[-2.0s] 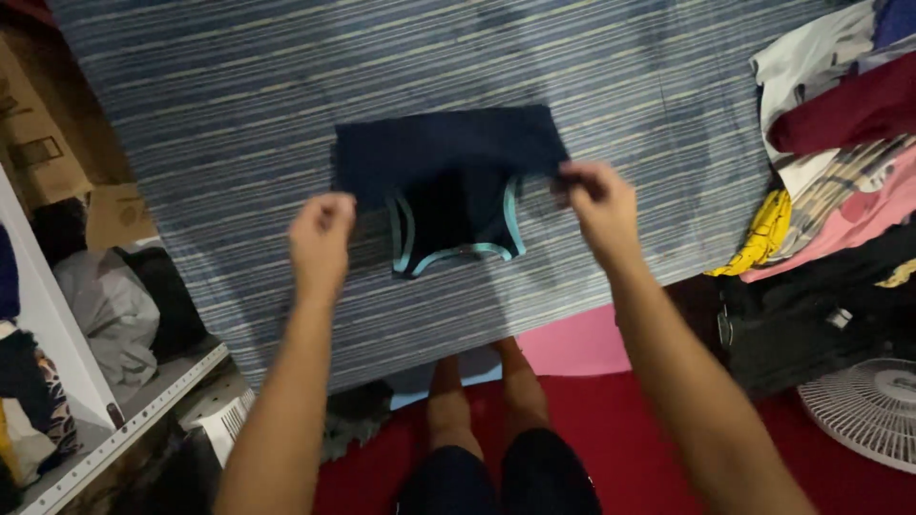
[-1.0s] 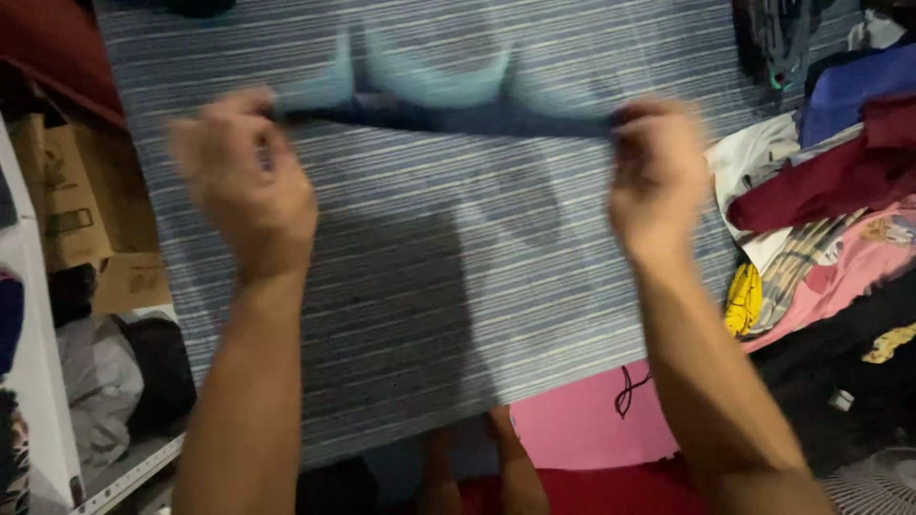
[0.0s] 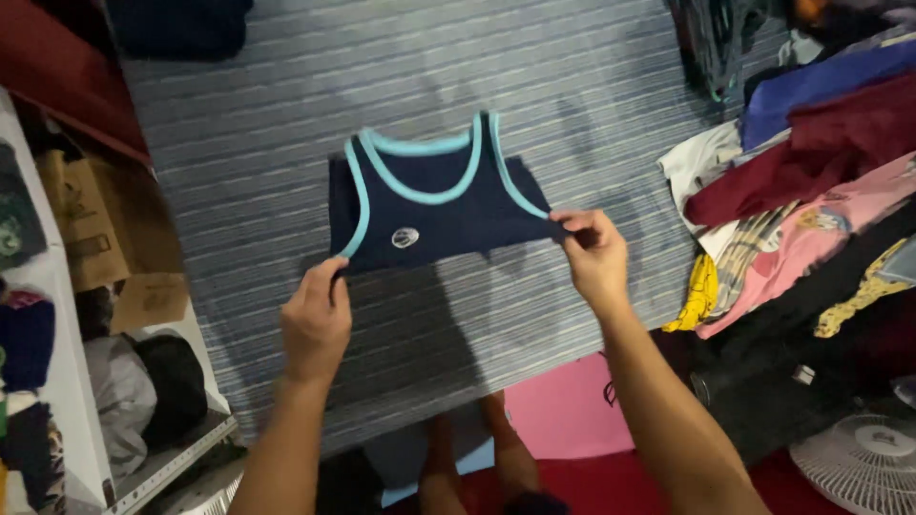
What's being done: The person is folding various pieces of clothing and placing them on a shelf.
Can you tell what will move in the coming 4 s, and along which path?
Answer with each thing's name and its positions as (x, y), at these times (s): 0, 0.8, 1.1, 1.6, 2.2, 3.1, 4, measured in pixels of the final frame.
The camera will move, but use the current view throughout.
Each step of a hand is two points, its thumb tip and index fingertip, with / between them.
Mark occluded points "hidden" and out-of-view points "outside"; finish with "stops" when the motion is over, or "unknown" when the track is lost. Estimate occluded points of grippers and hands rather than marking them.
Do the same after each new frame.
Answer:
navy tank top with light blue trim: (441, 212) (426, 310) (418, 292) (435, 373) outside hidden hidden
left hand: (343, 280)/(341, 264) (341, 289)/(332, 280) (417, 322)/(402, 304) (425, 435)/(409, 387) outside unknown
right hand: (559, 240)/(565, 232) (489, 247)/(493, 244) (437, 310)/(441, 304) (463, 432)/(472, 411) outside outside unknown

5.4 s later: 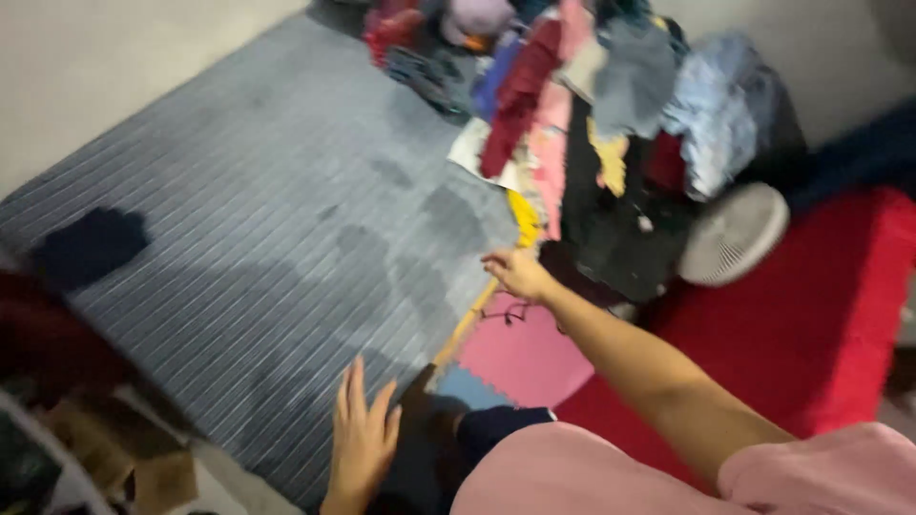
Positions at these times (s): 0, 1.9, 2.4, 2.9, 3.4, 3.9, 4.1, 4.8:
gray-blue sleeveless top: (633, 80) (633, 80) (605, 69) (615, 32) (392, 177) (371, 335) (365, 345) (265, 299)
blue plastic hanger: hidden outside outside (526, 28) (424, 126) (318, 311) (302, 316) (192, 275)
right hand: (488, 267)/(485, 262) (583, 22)/outside (562, 32)/(564, 24) (586, 69)/(591, 57) (476, 203)/(472, 191) (405, 247)/(405, 237) (402, 245)/(403, 238) (311, 278)/(301, 275)

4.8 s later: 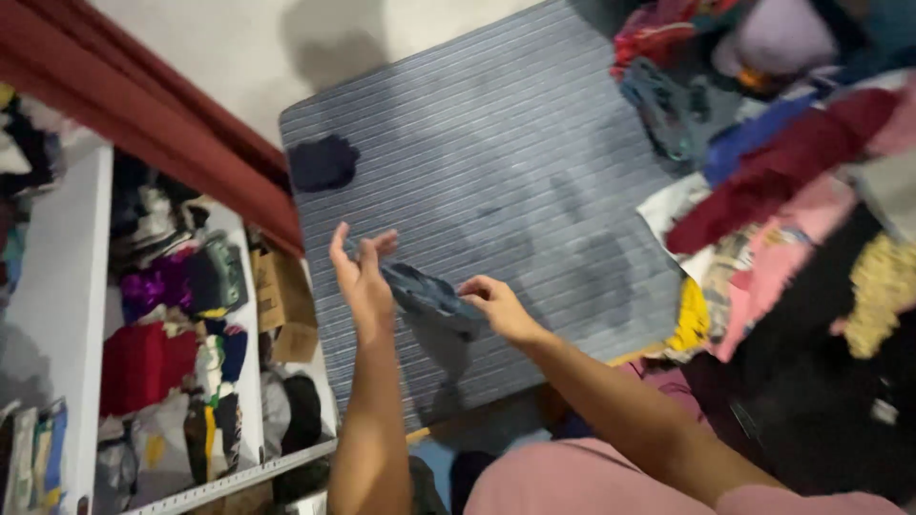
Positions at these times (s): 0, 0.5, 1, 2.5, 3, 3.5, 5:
gray-blue sleeveless top: (426, 296) (488, 284) (481, 298) (496, 278) (520, 238) (558, 196) (503, 122)
blue plastic hanger: (401, 275) (422, 271) (527, 261) hidden hidden hidden hidden
left hand: (355, 243)/(339, 225) (373, 226)/(353, 199) (544, 222)/(538, 194) (484, 320)/(459, 303) (523, 303)/(517, 304) (493, 222)/(524, 220) (457, 209)/(450, 202)
right hand: (469, 297)/(463, 288) (456, 281)/(450, 276) (566, 283)/(553, 278) (546, 262)/(547, 248) (541, 222)/(540, 223) (631, 131)/(623, 135) (605, 178)/(596, 171)

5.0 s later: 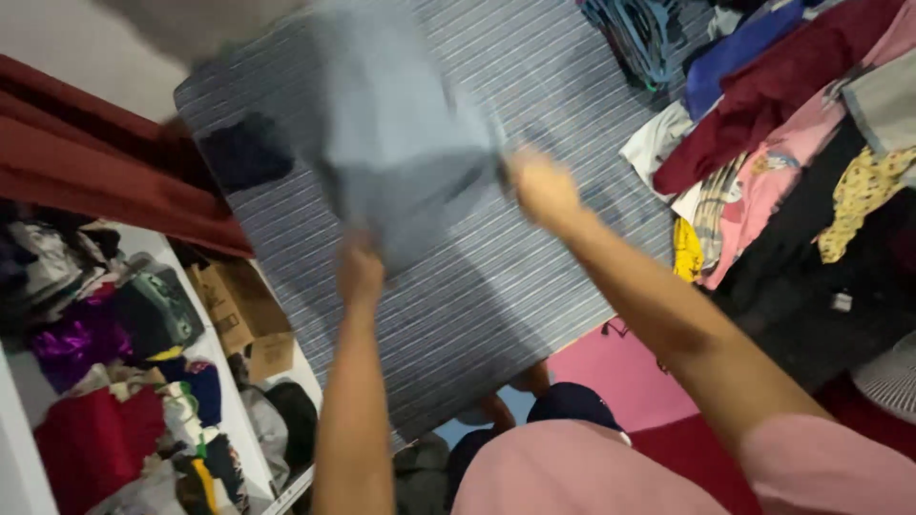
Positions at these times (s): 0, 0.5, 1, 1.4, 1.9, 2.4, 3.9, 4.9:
gray-blue sleeveless top: (401, 129) (447, 203) (443, 219) (446, 294) (418, 266) (423, 265) (458, 265) (311, 336)
left hand: (371, 242)/(361, 232) (364, 237)/(361, 225) (397, 294)/(395, 283) (410, 371)/(420, 365) (337, 254)/(341, 255) (378, 302)/(372, 299) (458, 270)/(439, 247) (358, 355)/(323, 350)
right hand: (533, 188)/(522, 181) (531, 156)/(522, 158) (527, 246)/(525, 236) (536, 310)/(530, 304) (480, 186)/(484, 185) (499, 258)/(498, 256) (480, 261)/(486, 253) (332, 358)/(318, 339)

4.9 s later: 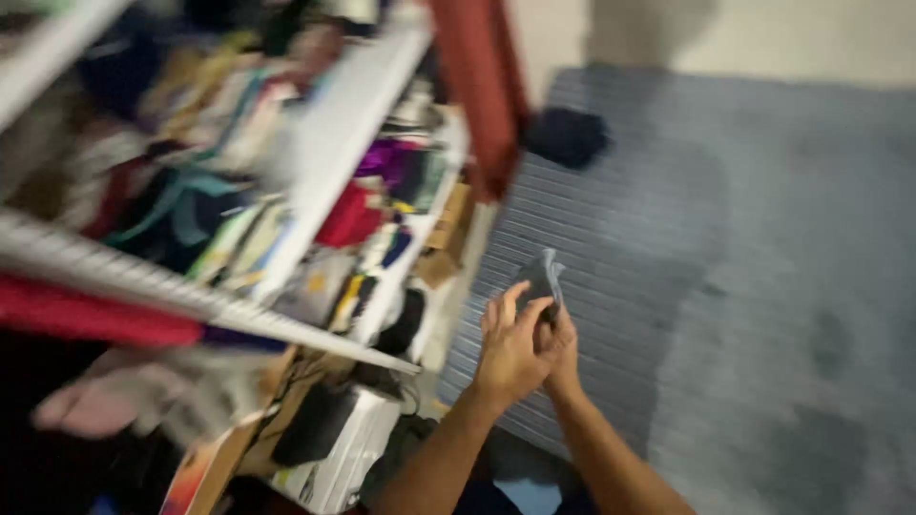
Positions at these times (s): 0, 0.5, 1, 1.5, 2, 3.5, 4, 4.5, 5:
gray-blue sleeveless top: (540, 283) (51, 122) (41, 213) hidden hidden hidden hidden hidden hidden
left hand: (559, 329)/(538, 301) (270, 430)/(262, 409) (320, 358)/(317, 333) (513, 369)/(533, 347) (619, 399)/(612, 332) (696, 447)/(704, 387) outside outside outside
right hand: (527, 311)/(531, 290) (113, 211)/(48, 169) (169, 287)/(114, 263) (574, 406)/(595, 382) (774, 510)/(811, 485) outside outside outside outside

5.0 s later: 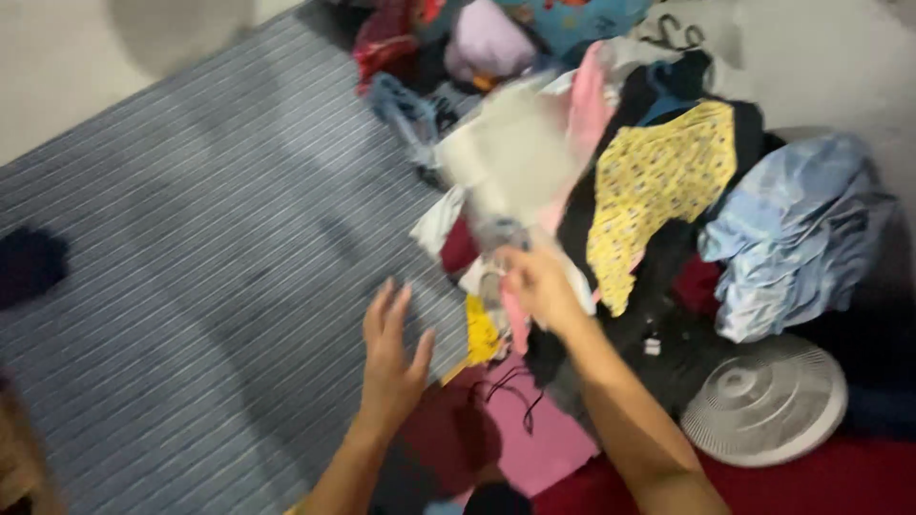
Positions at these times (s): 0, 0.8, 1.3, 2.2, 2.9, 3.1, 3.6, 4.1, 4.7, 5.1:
beige shorts: (512, 157) (159, 499) outside (202, 470) (223, 399) (195, 398) (290, 430) (256, 414) stops
blue plastic hanger: (505, 237) outside outside outside outside outside outside (104, 472) (347, 262) (413, 169)
left hand: (431, 337)/(405, 291) outside outside (20, 471)/outside outside outside outside (172, 398)/(123, 364) (348, 275)/(351, 250) (361, 215)/(361, 220)
right hand: (520, 263)/(523, 240) outside outside outside (196, 446)/(193, 440) (176, 439)/(179, 433) (151, 462)/(165, 449) (234, 439)/(240, 430) (397, 270)/(386, 276) (455, 199)/(451, 208)

